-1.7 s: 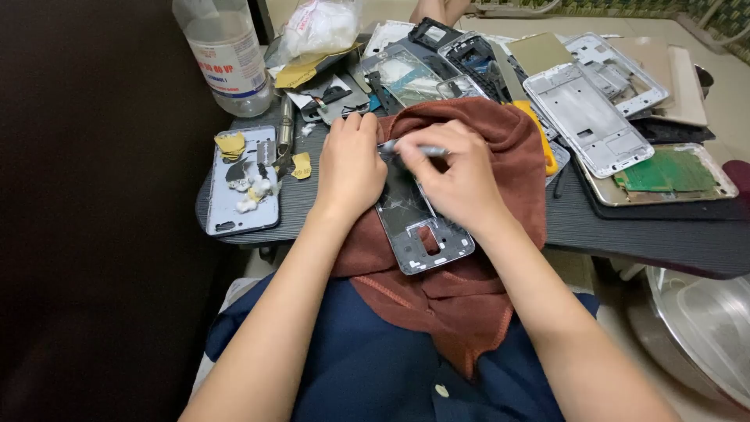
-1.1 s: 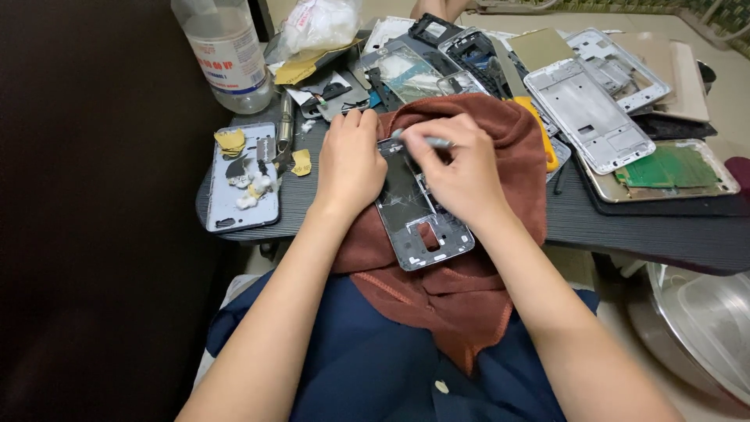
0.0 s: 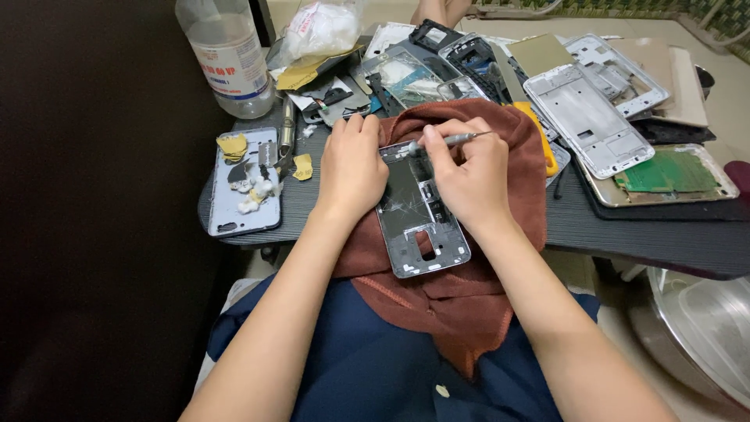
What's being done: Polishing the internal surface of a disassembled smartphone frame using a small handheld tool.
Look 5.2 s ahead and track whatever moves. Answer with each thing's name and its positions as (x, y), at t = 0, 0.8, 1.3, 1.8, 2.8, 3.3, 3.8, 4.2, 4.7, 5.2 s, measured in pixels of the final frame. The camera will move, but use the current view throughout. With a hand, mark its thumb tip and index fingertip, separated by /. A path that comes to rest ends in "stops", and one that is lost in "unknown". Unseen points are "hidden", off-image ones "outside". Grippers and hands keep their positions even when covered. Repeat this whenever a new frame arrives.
black smartphone frame: (417, 210) (418, 212) (421, 212) (426, 197) (415, 190) (415, 190) (414, 180) (413, 181) (410, 176) (411, 194)
small silver screwdriver tool: (451, 140) (430, 150) (434, 150) (443, 145) (442, 127) (439, 132) (465, 129) (463, 126) (471, 127) (451, 130)
left hand: (370, 146)/(377, 146) (381, 146)/(360, 164) (398, 141)/(377, 150) (415, 139)/(397, 152) (426, 166)/(414, 145) (426, 164)/(413, 147) (426, 156)/(410, 133) (425, 155)/(409, 129) (410, 140)/(399, 125) (422, 158)/(420, 137)
right hand: (428, 134)/(424, 143) (408, 145)/(406, 147) (410, 143)/(406, 147) (419, 130)/(411, 133) (418, 117)/(417, 122) (413, 120)/(411, 127) (443, 116)/(437, 123) (437, 113)/(434, 119) (446, 108)/(437, 118) (423, 115)/(423, 120)

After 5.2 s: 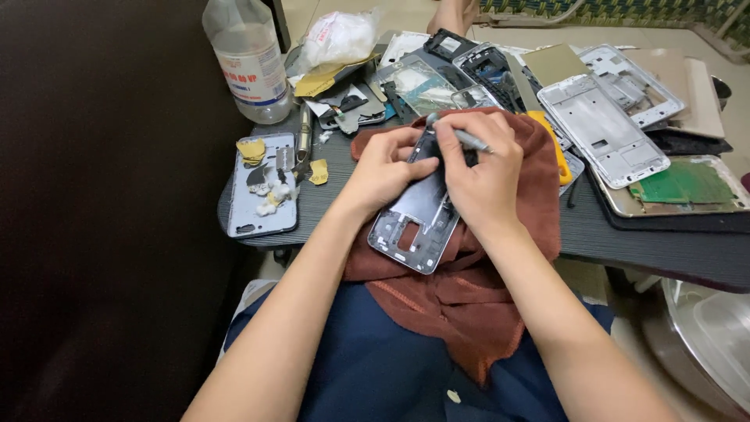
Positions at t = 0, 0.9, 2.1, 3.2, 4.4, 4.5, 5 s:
black smartphone frame: (423, 199) (386, 157) (382, 164) stops
small silver screwdriver tool: (465, 137) (420, 165) (421, 185) (445, 179) (437, 192) (444, 187) (439, 195)
left hand: (435, 164)/(434, 143) (337, 97)/(392, 104) (360, 99)/(394, 118) (367, 103)/(393, 121) (367, 101)/(402, 121) stops
right hand: (437, 123)/(438, 127) (383, 161)/(394, 185) (382, 177)/(395, 210) (419, 158)/(423, 205) (401, 176)/(410, 221) (400, 173)/(403, 209) (394, 182)/(405, 224)

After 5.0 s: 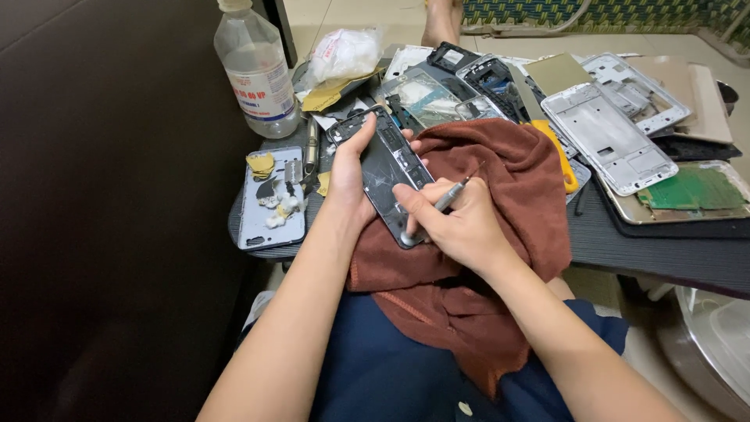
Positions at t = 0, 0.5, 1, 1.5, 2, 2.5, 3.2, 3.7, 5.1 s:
black smartphone frame: (384, 173) (384, 175) (385, 176) (385, 176) (389, 172) (397, 159) (403, 137) (416, 111) (435, 113)
small silver screwdriver tool: (442, 203) (446, 211) (457, 209) (450, 214) (460, 206) (504, 185) (491, 147) (491, 157) (509, 159)
left hand: (370, 114)/(403, 131) (370, 116)/(402, 132) (369, 115)/(401, 132) (368, 117)/(402, 135) (376, 114)/(408, 130) (371, 82)/(402, 97) (366, 56)/(409, 76) (382, 27)/(434, 42) (408, 24)/(449, 45)
right hand: (397, 191)/(409, 233) (389, 193)/(396, 229) (399, 190)/(407, 237) (396, 190)/(399, 228) (403, 186)/(409, 238) (441, 145)/(439, 188) (465, 133)/(454, 124) (466, 133)/(463, 138) (477, 154)/(484, 170)

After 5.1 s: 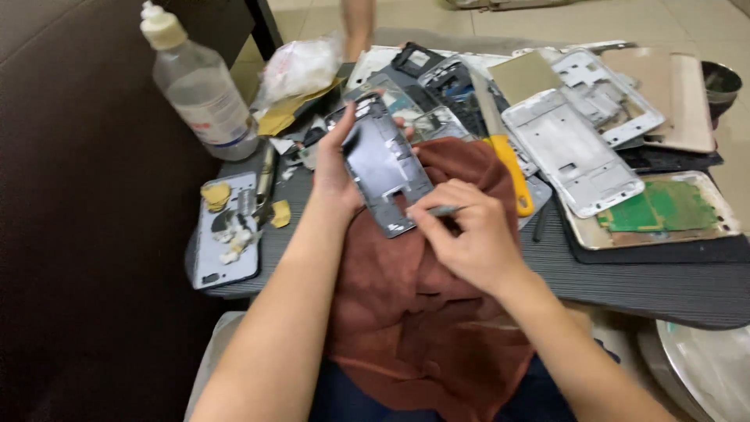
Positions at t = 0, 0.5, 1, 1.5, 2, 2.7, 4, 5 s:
black smartphone frame: (380, 164) (386, 177) (396, 159) (394, 159) (399, 162) stops
small silver screwdriver tool: (438, 211) (453, 188) (453, 188) (450, 189) (446, 201) (454, 192) (448, 202) (453, 203)
left hand: (348, 91)/(388, 104) (356, 121)/(388, 128) (417, 154)/(393, 135) (403, 170)/(388, 159) (404, 170)/(391, 159) (404, 167)/(391, 151) stops
right hand: (411, 207)/(418, 221) (431, 188)/(438, 196) (435, 183)/(438, 196) (427, 192)/(432, 197) (421, 202)/(423, 207) (426, 191)/(429, 202) (422, 194)/(423, 206) (431, 197)/(427, 213)

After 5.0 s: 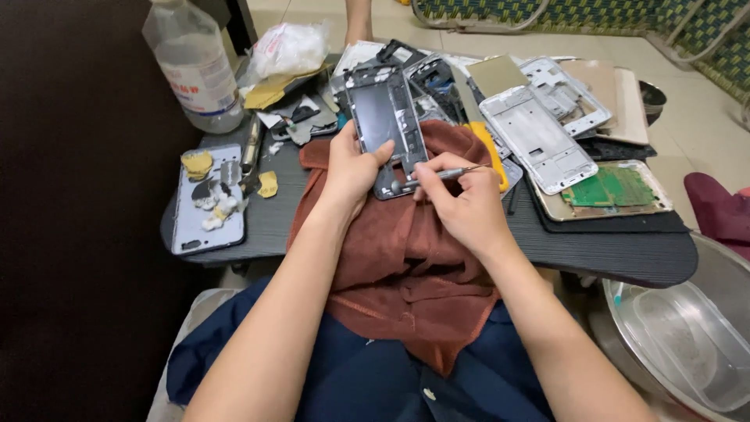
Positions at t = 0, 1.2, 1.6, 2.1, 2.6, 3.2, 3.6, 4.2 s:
small silver screwdriver tool: (441, 176) (459, 167) (443, 171) (452, 172) (441, 179) (429, 185) (446, 170) (456, 170)
right hand: (417, 169)/(413, 186) (444, 155)/(433, 175) (423, 160)/(417, 178) (429, 161)/(422, 178) (416, 169)/(409, 187) (403, 180)/(399, 194) (423, 161)/(419, 181) (433, 160)/(426, 180)

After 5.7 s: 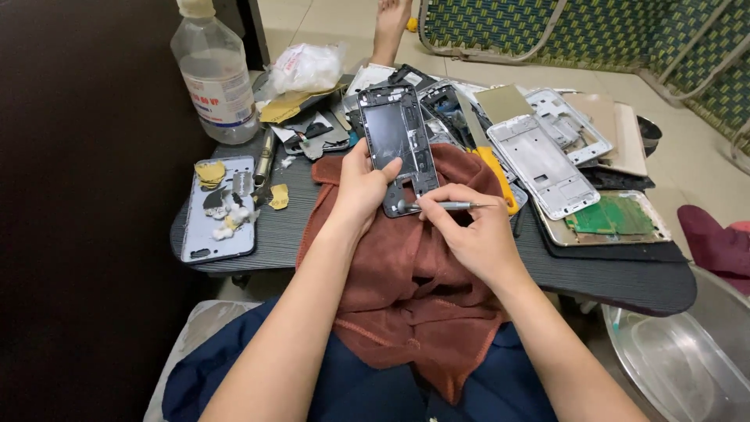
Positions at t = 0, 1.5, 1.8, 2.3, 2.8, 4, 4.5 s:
small silver screwdriver tool: (448, 206) (445, 206) (447, 207) (450, 211) (444, 209) (433, 190) (421, 200)
right hand: (421, 202)/(415, 210) (414, 204)/(411, 207) (415, 202)/(410, 206) (418, 204)/(414, 212) (417, 196)/(413, 217) (386, 162)/(400, 210) (378, 164)/(391, 205)

